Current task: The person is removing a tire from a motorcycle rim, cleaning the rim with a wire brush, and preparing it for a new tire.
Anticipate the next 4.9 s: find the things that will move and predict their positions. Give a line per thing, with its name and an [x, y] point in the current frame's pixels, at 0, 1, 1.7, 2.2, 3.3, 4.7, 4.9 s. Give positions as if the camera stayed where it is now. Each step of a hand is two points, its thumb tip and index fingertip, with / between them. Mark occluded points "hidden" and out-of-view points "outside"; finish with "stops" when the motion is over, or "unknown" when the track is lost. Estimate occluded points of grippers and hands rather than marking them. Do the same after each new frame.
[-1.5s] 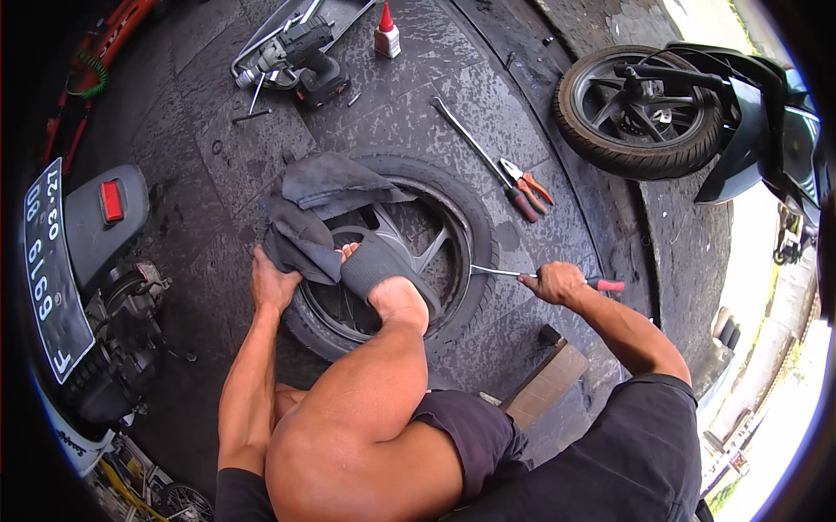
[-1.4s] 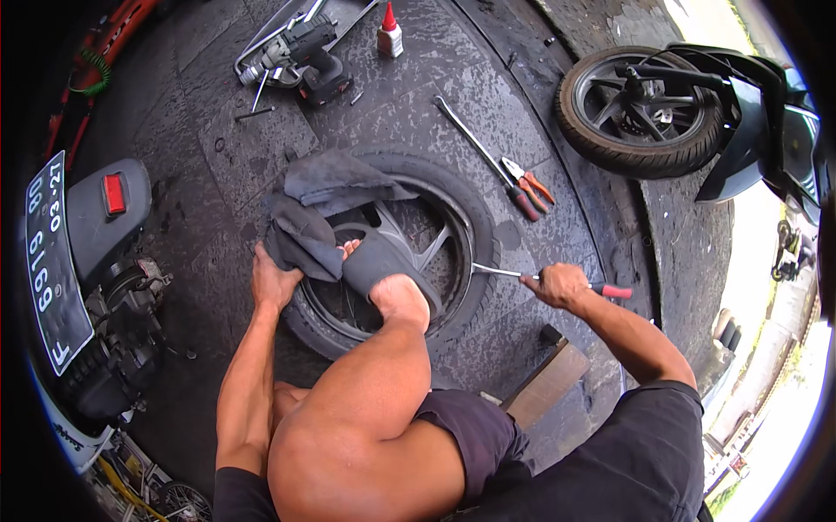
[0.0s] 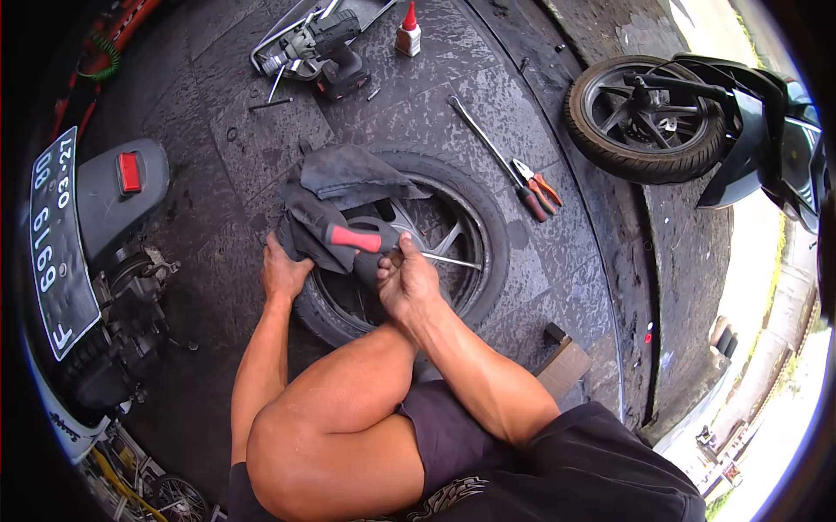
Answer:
tire lever with bright red handle: [398, 248] [389, 184] [497, 148] [491, 164] stops
dark grey cloth rag: [327, 202] [327, 202] [327, 202] [327, 202] [337, 192] [244, 341] [244, 341]
left hand: [309, 260]/[269, 231] [375, 150]/[376, 168] [403, 347]/[399, 338] [400, 355]/[398, 353] [322, 232]/[293, 225] [277, 237]/[275, 237] [273, 260]/[279, 266]
right hand: [408, 231]/[394, 243] [411, 206]/[424, 210] [496, 143]/[500, 150] [446, 360]/[439, 344] [368, 204]/[373, 192] [707, 269]/[703, 263] [689, 214]/[682, 203]

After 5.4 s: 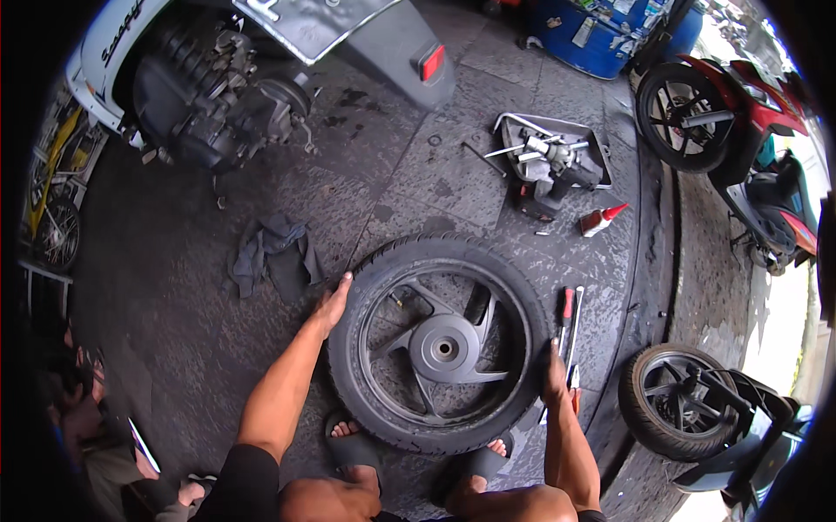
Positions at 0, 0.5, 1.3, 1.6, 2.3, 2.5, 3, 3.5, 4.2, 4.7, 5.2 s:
motorcycle wheel with black tire: [441, 346] [484, 290] [486, 221] [483, 204] [486, 204] [475, 196] [468, 199] [472, 212] [464, 204] [453, 230] [421, 352]
dark grey cloth rag: [274, 257] [274, 257] [274, 257] [274, 257] [274, 257] [271, 255] [441, 391] [475, 384] [429, 351] [427, 364] [427, 364]
left hand: [354, 271]/[345, 286] [265, 264]/[305, 236] [353, 283]/[351, 280] [479, 351]/[488, 344] [416, 292]/[398, 277] [330, 266]/[310, 261] [436, 372]/[447, 365] [451, 379]/[453, 356] [430, 390]/[454, 371] [395, 419]/[392, 393] [318, 368]/[380, 334]
right hand: [564, 347]/[545, 354] [665, 354]/[657, 321] [630, 211]/[639, 181] [627, 170]/[634, 157] [634, 179]/[641, 155] [623, 159]/[630, 143] [595, 133]/[613, 126] [585, 141]/[607, 123] [558, 149]/[601, 124] [530, 196]/[595, 154] [472, 410]/[441, 379]

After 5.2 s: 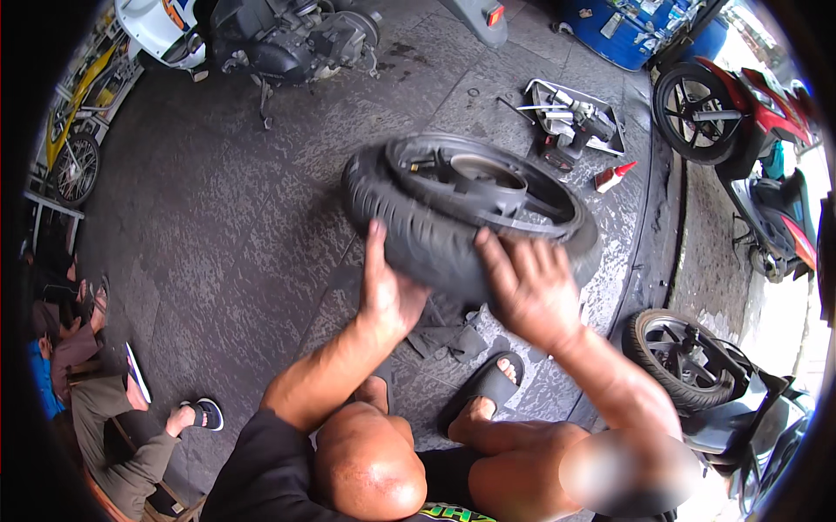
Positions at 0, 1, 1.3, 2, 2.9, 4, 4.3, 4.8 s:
motorcycle wheel with black tire: [470, 211] [453, 264] [452, 264] [449, 270] [449, 268] [449, 273] stops
tire lever with bright red handle: [576, 287] [576, 287] [576, 287] [576, 287] [576, 287] [654, 292] [630, 285] [590, 324]
left hand: [371, 221]/[425, 212] [374, 327]/[389, 345] [409, 310]/[403, 295] [417, 242]/[413, 240] [488, 237]/[490, 236] [516, 302]/[493, 295] stops
right hand: [508, 282]/[490, 230] [473, 372]/[465, 356] [518, 301]/[522, 280] [476, 252]/[495, 263] [444, 320]/[446, 315] [721, 292]/[696, 277] [687, 305]/[667, 283] [614, 366]/[606, 339]

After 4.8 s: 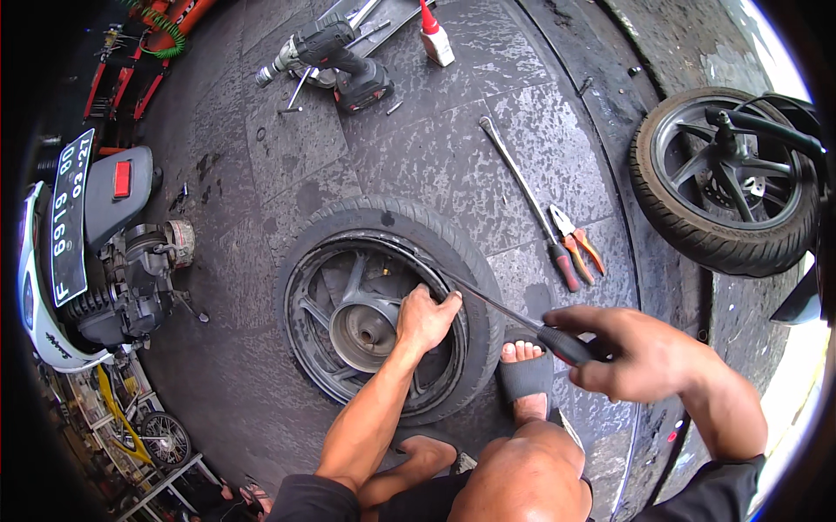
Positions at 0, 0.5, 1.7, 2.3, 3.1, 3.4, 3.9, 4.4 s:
tire lever with bright red handle: [516, 317] [443, 327] [509, 187] [526, 187] [502, 173] stops
tire lever with dark worn handle: [530, 201] [530, 201] [530, 201] [530, 201] [553, 195] [641, 198] [476, 238] [469, 315]
left hand: [457, 293]/[436, 302] [457, 287]/[434, 294] [381, 322]/[374, 303] [254, 508]/[255, 509] [272, 509]/[279, 511] outside outside outside
right hand: [582, 370]/[561, 313] [429, 389]/[450, 336] [520, 136]/[550, 130] [543, 112]/[577, 93] [587, 260]/[598, 242] [645, 291]/[657, 277] [524, 303]/[541, 342] [522, 364]/[526, 365]

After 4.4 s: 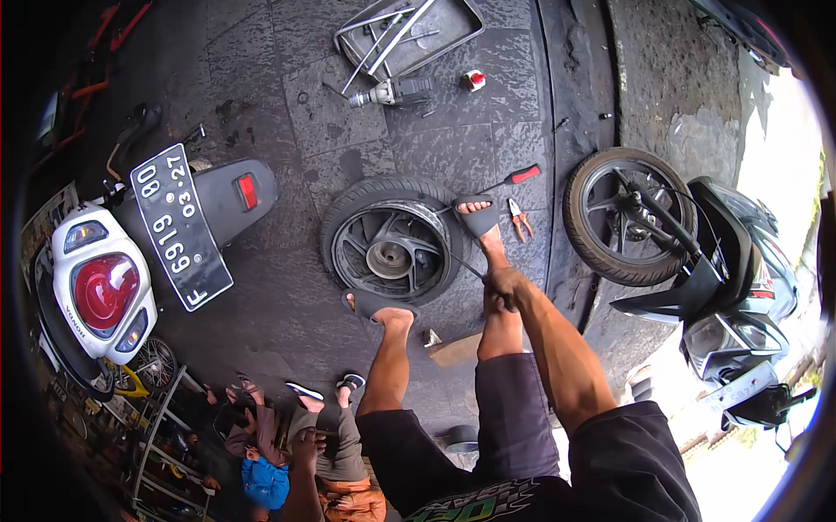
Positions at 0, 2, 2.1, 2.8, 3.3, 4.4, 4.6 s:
tire lever with dark worn handle: [470, 269] [440, 265] [445, 255] [448, 195] [389, 224] [419, 202] [407, 213]
left hand: [312, 429]/[314, 430] [283, 374]/[286, 372] [300, 376]/[303, 374] [351, 339]/[354, 337] [342, 381]/[346, 383] [433, 301]/[438, 302] [424, 284]/[435, 286]
right hand: [482, 284]/[485, 286] [460, 273]/[471, 269] [466, 260]/[475, 258] [465, 197]/[467, 180] [406, 252]/[412, 244] [468, 221]/[472, 217] [446, 239]/[449, 234]

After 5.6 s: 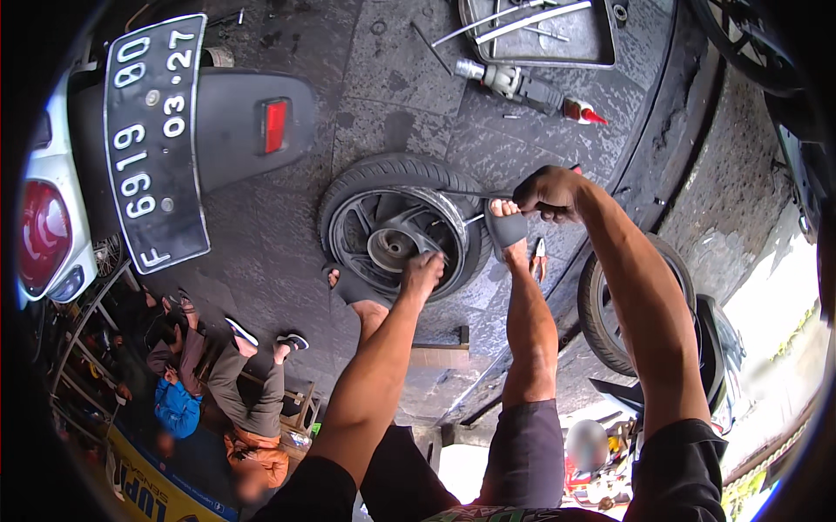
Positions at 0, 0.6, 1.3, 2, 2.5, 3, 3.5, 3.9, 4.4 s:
tire lever with dark worn handle: [490, 194] [503, 216] [498, 215] [475, 303] [429, 310] hidden hidden hidden hidden
left hand: [436, 251]/[437, 258] [448, 221]/[429, 224] [434, 227]/[418, 229] [433, 226]/[417, 222] [428, 221]/[415, 219] [366, 238]/[363, 231] [324, 223]/[326, 224] [348, 234]/[348, 232] [339, 225]/[340, 222]
right hand: [520, 208]/[522, 207] [549, 251]/[537, 233] [552, 228]/[539, 209] [483, 337]/[478, 345] [420, 329]/[425, 330] [431, 294]/[420, 298] [434, 303]/[438, 302] [431, 324]/[434, 318] [457, 307]/[460, 301]

